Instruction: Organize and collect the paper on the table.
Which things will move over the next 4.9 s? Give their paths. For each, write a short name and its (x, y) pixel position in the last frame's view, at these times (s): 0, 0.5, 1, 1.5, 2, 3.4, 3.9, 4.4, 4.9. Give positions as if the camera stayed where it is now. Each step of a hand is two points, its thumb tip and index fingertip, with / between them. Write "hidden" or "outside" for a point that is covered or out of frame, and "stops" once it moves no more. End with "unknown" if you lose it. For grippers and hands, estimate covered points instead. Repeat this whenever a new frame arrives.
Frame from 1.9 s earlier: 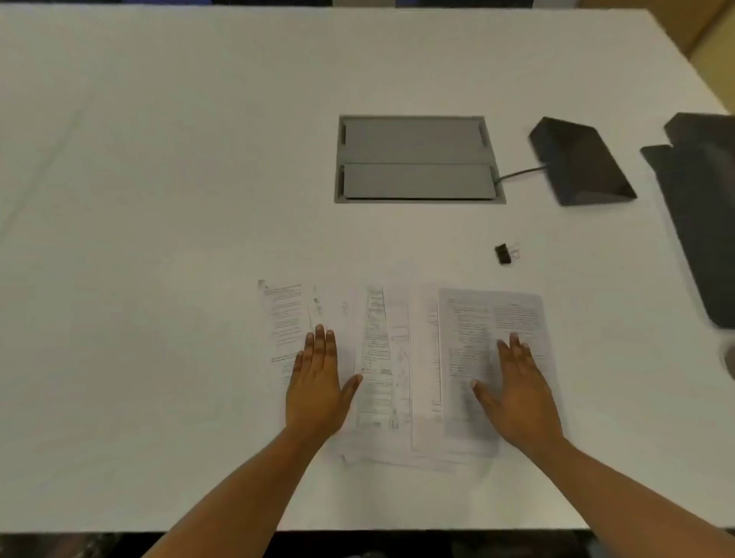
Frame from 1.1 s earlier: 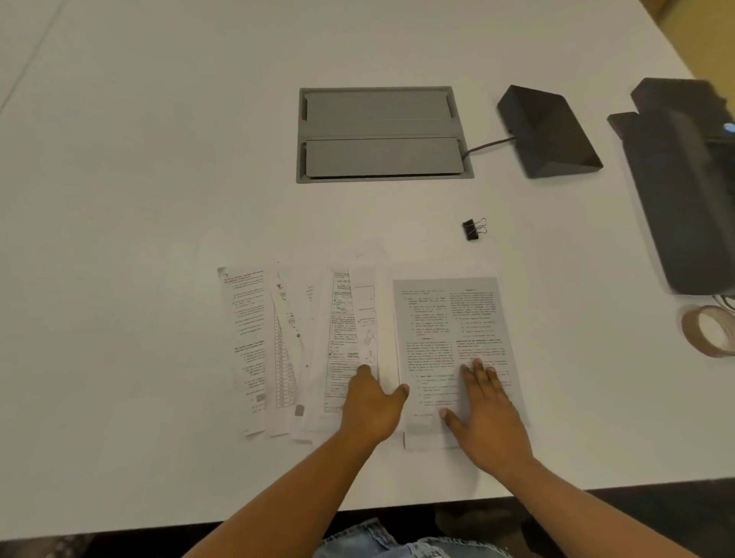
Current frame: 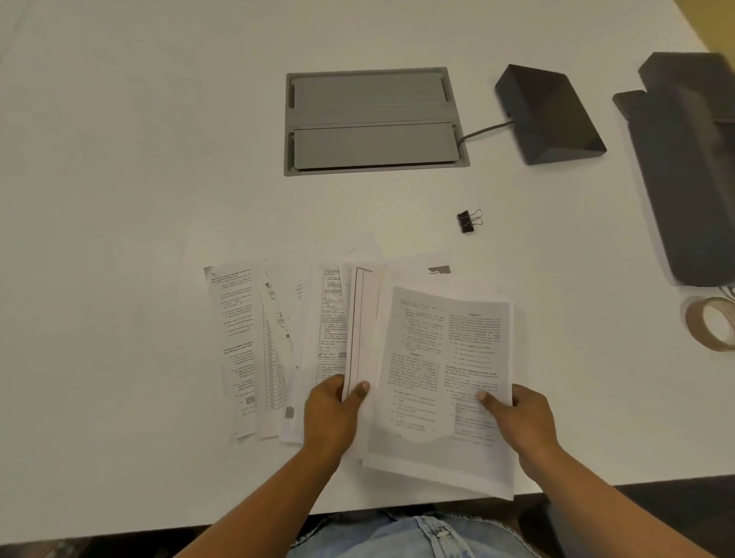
stack of printed papers: (436, 385) (450, 366) (441, 385) (446, 384) (445, 389) (386, 355) (287, 353) (238, 357) (235, 366)
sheet with large bordered table: (362, 328) (341, 322) (344, 322) (341, 378) (341, 378) hidden (403, 344) (382, 352) (406, 349)
left hand: (363, 380)/(362, 384) (351, 365)/(328, 350) (377, 366)/(340, 345) (362, 312)/(357, 294) (368, 280)/(359, 264) (343, 362)/(343, 343) (238, 366)/(246, 355) (194, 375)/(199, 361) (191, 381)/(195, 368)
right hand: (478, 388)/(483, 388) (487, 375)/(489, 372) (475, 388)/(480, 381) (479, 389)/(481, 386) (479, 389)/(482, 385) (415, 366)/(413, 348) (422, 364)/(453, 350) (411, 373)/(428, 369) (441, 367)/(459, 353)

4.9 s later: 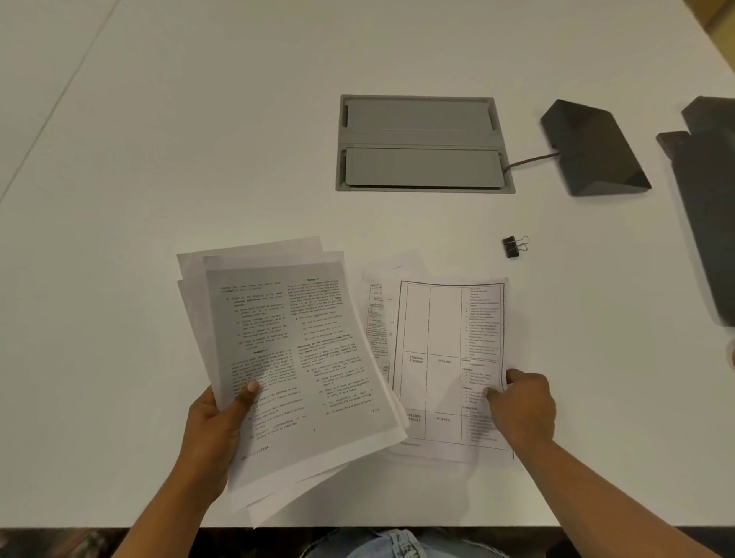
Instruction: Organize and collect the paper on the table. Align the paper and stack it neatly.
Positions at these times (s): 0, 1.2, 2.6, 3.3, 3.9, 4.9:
stack of printed papers: (296, 370) (409, 353) (426, 374) (421, 379) (421, 380) (385, 338)
sheet with large bordered table: (448, 368) (408, 340) (426, 368) (422, 377) (421, 379) hidden
sheets with spreadsheet list: (310, 326) (310, 326) (297, 352) (302, 355) (302, 353) (378, 340)
left hand: (255, 382)/(255, 369) (325, 331)/(352, 333) (320, 380)/(288, 372) (297, 377)/(291, 396) (291, 367)/(277, 369) (298, 358)/(320, 361)
right hand: (485, 389)/(502, 376) (456, 361)/(448, 342) (467, 399)/(460, 385) (464, 405)/(458, 395) (464, 403)/(458, 393) (450, 361)/(436, 350)

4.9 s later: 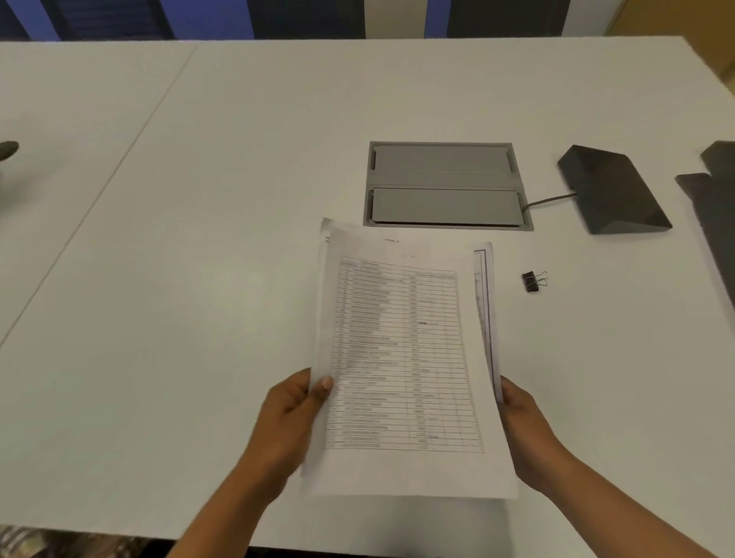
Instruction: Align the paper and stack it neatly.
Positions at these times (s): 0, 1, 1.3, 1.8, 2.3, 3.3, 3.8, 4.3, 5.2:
stack of printed papers: (408, 362) (454, 339) (450, 364) (436, 363) (337, 365) (338, 390) (356, 389) (410, 371) (430, 364)
sheets with spreadsheet list: (402, 362) (454, 339) (451, 365) (436, 363) (336, 365) (338, 390) (355, 389) hidden hidden
Banking System sheet: hidden (434, 452) (434, 452) (434, 452) (434, 452) (483, 372) (471, 339) (410, 367) (434, 369)
left hand: (328, 377)/(348, 380) (414, 354)/(395, 326) (414, 363)/(412, 348) (389, 368)/(391, 353) (299, 374)/(302, 363) (306, 393)/(306, 385) (334, 388)/(335, 383) (334, 347)/(362, 346) (383, 366)/(388, 354)
right hand: (470, 388)/(457, 378) (491, 356)/(492, 332) (476, 378)/(481, 350) (498, 351)/(476, 346) (483, 450)/(479, 418) (530, 414)/(533, 411) (515, 397)/(507, 384) (453, 434)/(460, 387) (472, 382)/(462, 376)

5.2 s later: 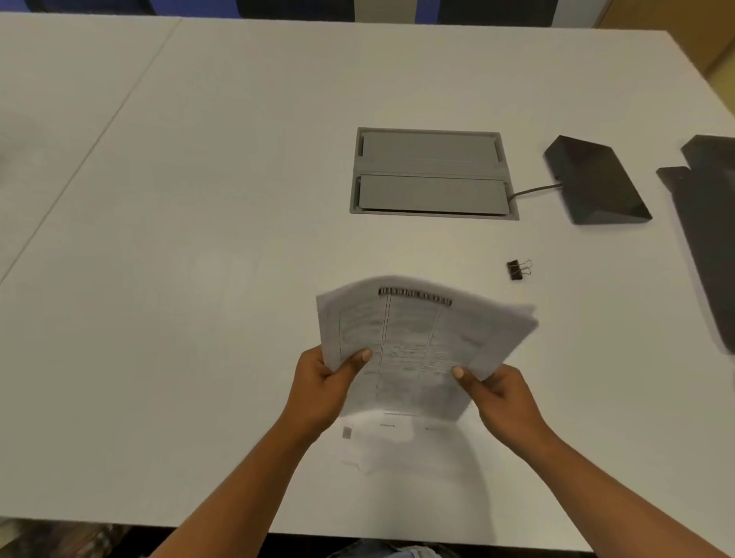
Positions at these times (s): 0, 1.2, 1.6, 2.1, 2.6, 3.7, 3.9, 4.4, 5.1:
stack of printed papers: (413, 347) (287, 354) (304, 352) (317, 349) (310, 350) (432, 297) (437, 313) (423, 332) (332, 331)
Banking System sheet: (413, 347) (285, 353) (304, 350) (321, 345) (312, 346) hidden hidden hidden hidden
sheets with two-column passage: (408, 437) (466, 368) (484, 350) (479, 356) (513, 310) (432, 297) (437, 313) (423, 332) (332, 331)
sheets with math questions: hidden hidden hidden hidden hidden (439, 405) (439, 405) (439, 405) (453, 365)
left hand: (366, 350)/(371, 337) (256, 373)/(259, 360) (272, 364)/(275, 353) (286, 359)/(288, 349) (279, 358)/(281, 353) (374, 337)/(380, 312) (390, 332)/(390, 307) (375, 336)/(382, 323) (296, 353)/(300, 343)
right hand: (455, 366)/(445, 360) (490, 395)/(502, 396) (520, 382)/(526, 373) (515, 385)/(522, 381) (540, 363)/(546, 345) (457, 331)/(464, 305) (455, 331)/(468, 300) (459, 349)/(453, 334) (463, 425)/(507, 399)

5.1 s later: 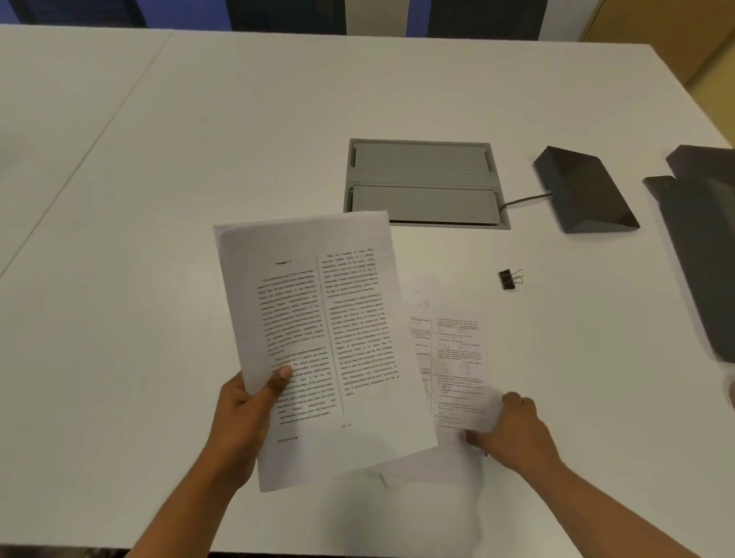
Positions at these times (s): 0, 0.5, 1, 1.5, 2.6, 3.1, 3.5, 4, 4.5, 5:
stack of printed papers: (324, 345) (309, 354) (296, 360) (280, 357) (419, 301) (456, 314) (447, 333) (490, 360) (496, 360) (503, 368)
sheets with two-column passage: (324, 345) (309, 354) (296, 360) (280, 357) hidden hidden hidden hidden hidden hidden
sheets with math questions: (446, 380) (442, 353) (441, 353) (473, 315) (419, 278) (465, 290) (458, 318) (498, 350) (499, 353) (515, 360)
sheets with eye diagrams: hidden hidden hidden (380, 331) (380, 331) (380, 331) (380, 331) (380, 331) (384, 332) (342, 297)
left hand: (288, 369)/(292, 358) (273, 377)/(274, 365) (262, 384)/(263, 373) (249, 375)/(251, 368) (356, 328)/(366, 319) (399, 330)/(394, 306) (402, 331)/(404, 319) (368, 378)/(348, 369) (375, 381)/(332, 365) (294, 346)/(294, 340)
right hand: (457, 438)/(501, 410) (448, 400)/(502, 401) (465, 385)/(483, 378) (522, 361)/(517, 349) (451, 344)/(453, 318) (462, 332)/(472, 298) (479, 356)/(479, 342) (517, 375)/(517, 361) (523, 380)/(523, 365) (532, 377)/(531, 364)

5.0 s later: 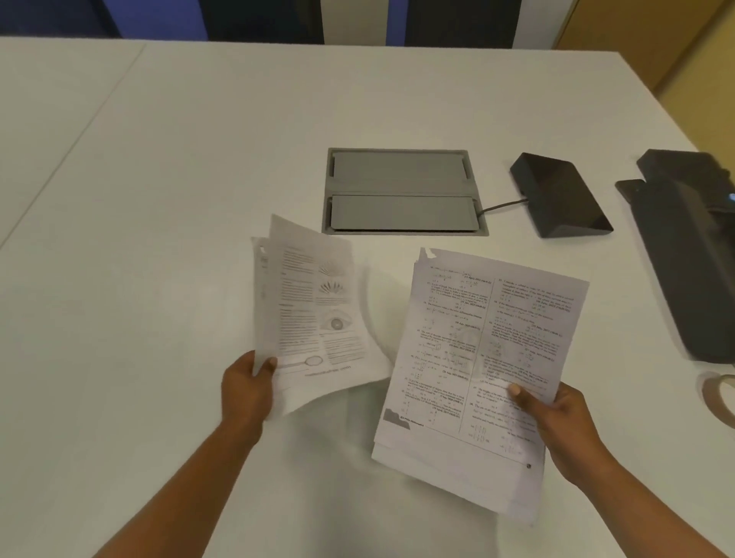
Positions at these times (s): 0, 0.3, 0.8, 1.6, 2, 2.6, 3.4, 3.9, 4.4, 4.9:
stack of printed papers: (480, 377) (466, 374) (419, 352) (403, 301) (406, 315) (398, 338) (389, 339) (415, 335) (406, 341) (416, 311)
sheets with math questions: (480, 377) (466, 374) (478, 323) hidden hidden hidden hidden hidden hidden hidden
sheets with eye diagrams: (316, 313) (301, 298) (394, 340) (402, 301) (406, 315) (396, 340) (386, 341) (414, 336) (405, 341) (415, 309)
left hand: (271, 362)/(271, 356) (256, 353)/(254, 339) (337, 379)/(333, 352) (361, 324)/(351, 293) (364, 325)/(360, 299) (339, 304)/(357, 298) (315, 327)/(297, 314) (339, 346)/(339, 318) (336, 336)/(348, 322) (366, 264)/(313, 198)
right hand: (508, 386)/(507, 372) (496, 379)/(495, 366) (452, 349)/(443, 338) (452, 318)/(445, 298) (441, 333)/(435, 309) (439, 332)/(444, 305) (449, 379)/(444, 354) (476, 353)/(471, 339) (467, 351)/(482, 312) (447, 301)/(438, 302)

